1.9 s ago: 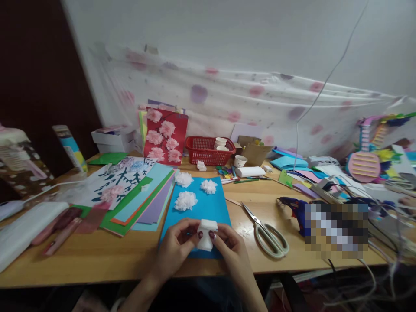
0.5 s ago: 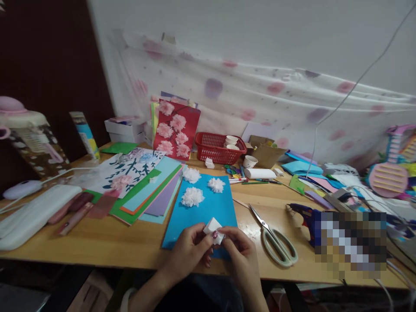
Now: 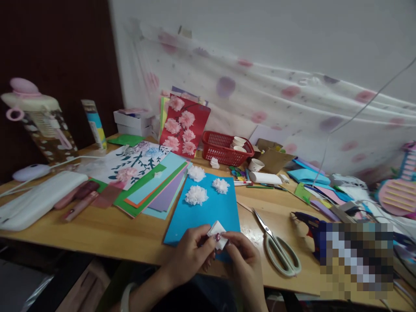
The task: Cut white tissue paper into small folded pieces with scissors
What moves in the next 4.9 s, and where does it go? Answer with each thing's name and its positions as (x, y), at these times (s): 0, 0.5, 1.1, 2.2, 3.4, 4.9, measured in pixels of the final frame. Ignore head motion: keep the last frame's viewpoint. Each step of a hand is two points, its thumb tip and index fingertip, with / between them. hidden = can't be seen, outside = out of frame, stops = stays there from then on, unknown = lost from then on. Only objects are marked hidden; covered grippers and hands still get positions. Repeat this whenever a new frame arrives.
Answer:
small folded white tissue piece: (218, 234) (223, 239) (223, 241) (195, 206) (197, 209) (205, 216)
scissors with pale green handles: (274, 241) (274, 241) (274, 241) (271, 243) (236, 264) (266, 239)
left hand: (220, 235)/(218, 248) (217, 242)/(215, 260) (224, 247)/(227, 241) (193, 210)/(194, 210) (194, 210)/(191, 209) (203, 213)/(198, 219)
right hand: (227, 242)/(224, 233) (222, 247)/(220, 249) (222, 245)/(217, 241) (265, 250)/(252, 244) (261, 263)/(223, 273) (254, 249)/(255, 240)

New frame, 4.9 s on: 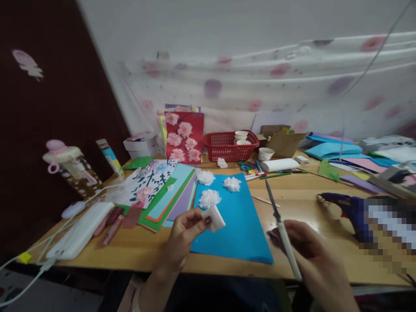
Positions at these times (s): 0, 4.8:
small folded white tissue piece: (214, 218) (216, 164)
scissors with pale green handles: (283, 231) (298, 224)
left hand: (211, 216)/(209, 223) (227, 255)/(237, 249)
right hand: (273, 243)/(274, 233) (266, 169)/(266, 162)

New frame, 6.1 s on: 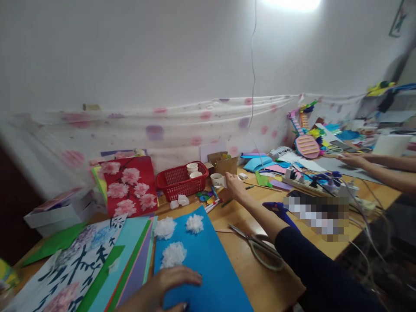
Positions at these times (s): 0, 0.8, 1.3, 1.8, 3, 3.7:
white tissue paper roll: (228, 182) (183, 293) (215, 271) (235, 284) (267, 246) (261, 268)
crumpled white tissue sheet: hidden hidden hidden (198, 257) (176, 304) hidden
left hand: (191, 300)/(204, 285) (181, 272)/(175, 249) (220, 257)/(207, 236) (189, 207)/(187, 211) (160, 233)/(182, 242) unknown
right hand: (222, 184)/(222, 178) outside/(192, 261) (210, 297)/(213, 250) (234, 265)/(219, 259) (268, 234)/(249, 227) (266, 251)/(261, 240)

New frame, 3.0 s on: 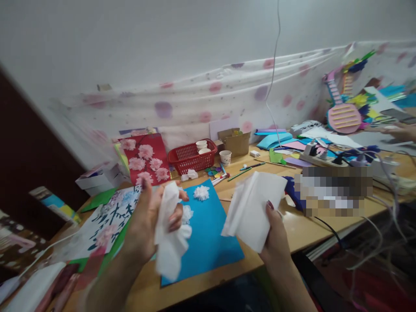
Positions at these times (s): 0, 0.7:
white tissue paper roll: (263, 211) (253, 225)
right hand: (265, 200)/(250, 196) (260, 213)/(257, 204)

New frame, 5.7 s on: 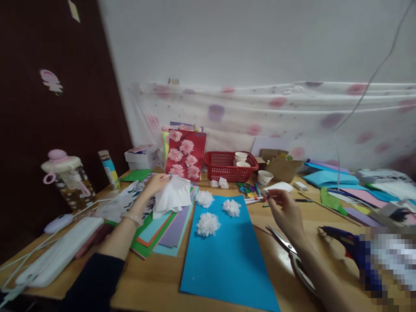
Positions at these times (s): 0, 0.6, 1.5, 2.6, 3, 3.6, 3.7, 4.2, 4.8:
smooth white tissue sheet: (176, 192) (235, 261) (239, 276) (247, 277) (249, 254) (244, 257) (244, 260) (251, 247) (241, 245)
left hand: (172, 176)/(171, 175) (226, 226)/(225, 224) (229, 243)/(229, 236) (218, 244)/(219, 242) (224, 237)/(226, 230) (232, 240)/(233, 236) (231, 238)/(232, 235) (240, 235)/(238, 237) (232, 225)/(231, 223)
right hand: (268, 196)/(268, 194) (248, 265)/(240, 241) (280, 227)/(257, 214) (270, 265)/(262, 268) (279, 283)/(261, 264) (276, 295)/(254, 273) (273, 296)/(253, 280) (254, 270)/(247, 260) (242, 278)/(240, 291)

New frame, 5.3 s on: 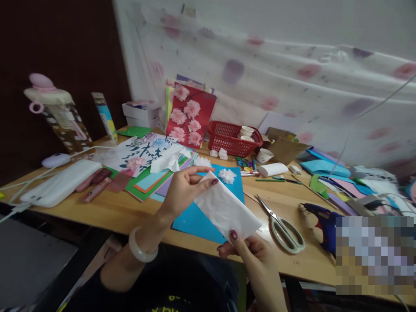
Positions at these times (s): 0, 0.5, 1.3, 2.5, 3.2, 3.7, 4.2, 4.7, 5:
smooth white tissue sheet: (226, 209) (227, 206) (224, 207) (218, 219) (218, 223) (215, 219) (213, 218) (218, 221) (216, 219)
left hand: (218, 178)/(213, 170) (205, 183)/(198, 184) (200, 192)/(199, 196) (199, 208)/(204, 206) (210, 219)/(227, 213) (195, 210)/(211, 202) (195, 209)/(206, 198) (193, 207)/(205, 197) (188, 194)/(200, 189)
right hand: (230, 231)/(223, 246) (234, 227)/(229, 243) (236, 225)/(231, 225) (233, 227)/(240, 215) (239, 236)/(228, 212) (240, 240)/(224, 212) (234, 242)/(211, 209) (253, 243)/(239, 225) (237, 212)/(235, 207)

